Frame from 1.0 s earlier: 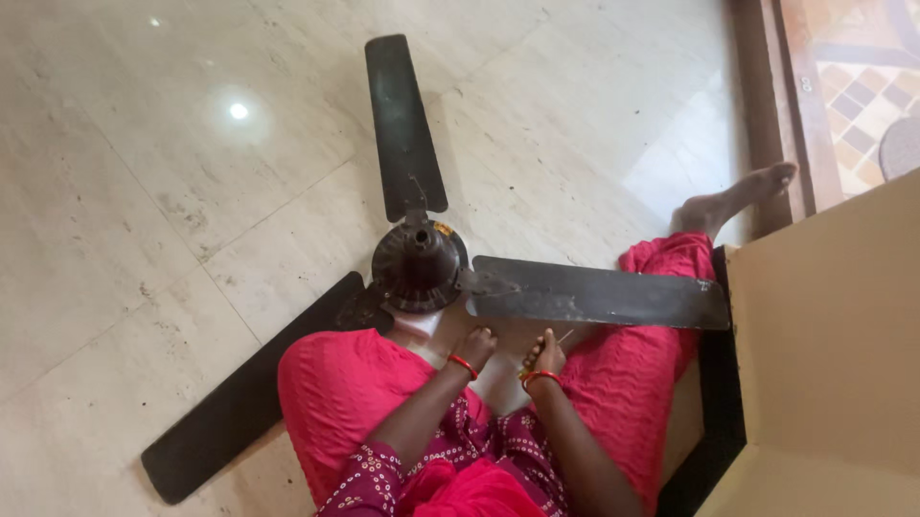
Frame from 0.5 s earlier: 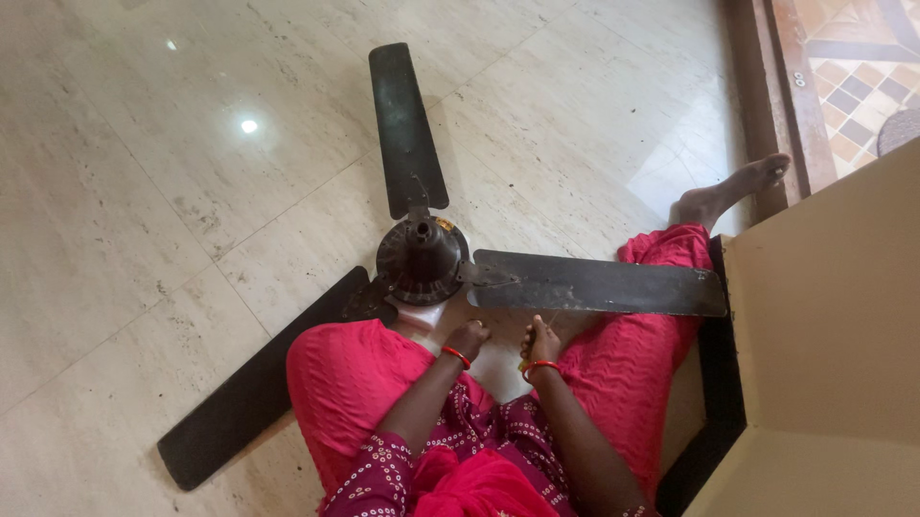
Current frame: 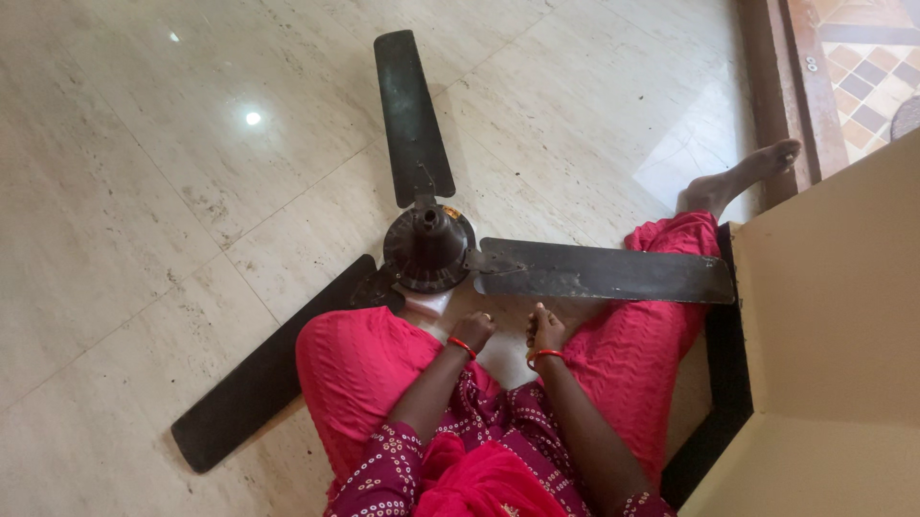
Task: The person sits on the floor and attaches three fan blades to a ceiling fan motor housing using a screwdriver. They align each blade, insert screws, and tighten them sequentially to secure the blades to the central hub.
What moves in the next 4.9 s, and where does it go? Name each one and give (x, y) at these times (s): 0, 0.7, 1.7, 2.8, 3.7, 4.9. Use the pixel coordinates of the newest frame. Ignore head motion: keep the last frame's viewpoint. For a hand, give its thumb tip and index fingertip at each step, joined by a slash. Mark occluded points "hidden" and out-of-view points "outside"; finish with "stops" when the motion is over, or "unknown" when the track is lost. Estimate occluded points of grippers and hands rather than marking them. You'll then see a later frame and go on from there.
yellow-handled screwdriver: (533, 327) (536, 322) (520, 317) (493, 248) (484, 250) (475, 251)
left hand: (491, 326)/(492, 327) (493, 323)/(496, 323) (501, 314)/(498, 307) (494, 290)/(494, 299) (494, 297)/(498, 305) (483, 292)/(477, 296)
right hand: (540, 301)/(534, 315) (543, 299)/(536, 314) (512, 307)/(512, 301) (486, 254)/(482, 244) (482, 256)/(480, 249) (476, 254)/(481, 255)

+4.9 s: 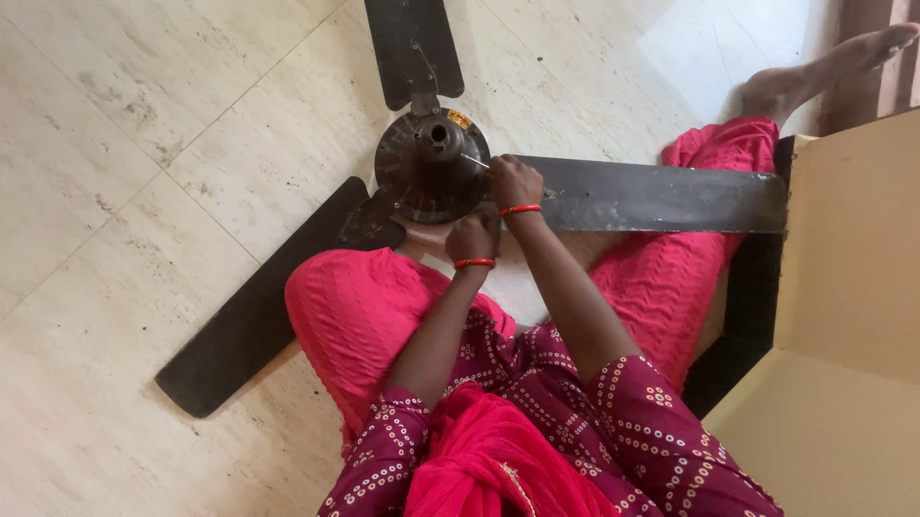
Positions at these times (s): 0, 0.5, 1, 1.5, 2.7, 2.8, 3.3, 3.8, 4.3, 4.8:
yellow-handled screwdriver: (487, 167) (514, 209) (543, 255) (518, 173) (485, 158) (487, 159) (489, 174) (490, 169) (482, 178) (480, 181)
left hand: (496, 215)/(489, 218) (460, 205)/(402, 174) (476, 198)/(397, 179) (476, 196)/(406, 179) (475, 196)/(411, 180) (474, 196)/(409, 180) (486, 193)/(463, 171) (501, 173)/(486, 162) (484, 185)/(481, 167) (486, 182)/(488, 170)
right hand: (488, 170)/(494, 172) (513, 181)/(529, 165) (546, 269)/(555, 249) (525, 170)/(535, 148) (485, 161)/(481, 135) (488, 155)/(486, 131) (479, 167)/(484, 155) (481, 156)/(514, 159) (500, 174)/(495, 165) (481, 182)/(500, 181)

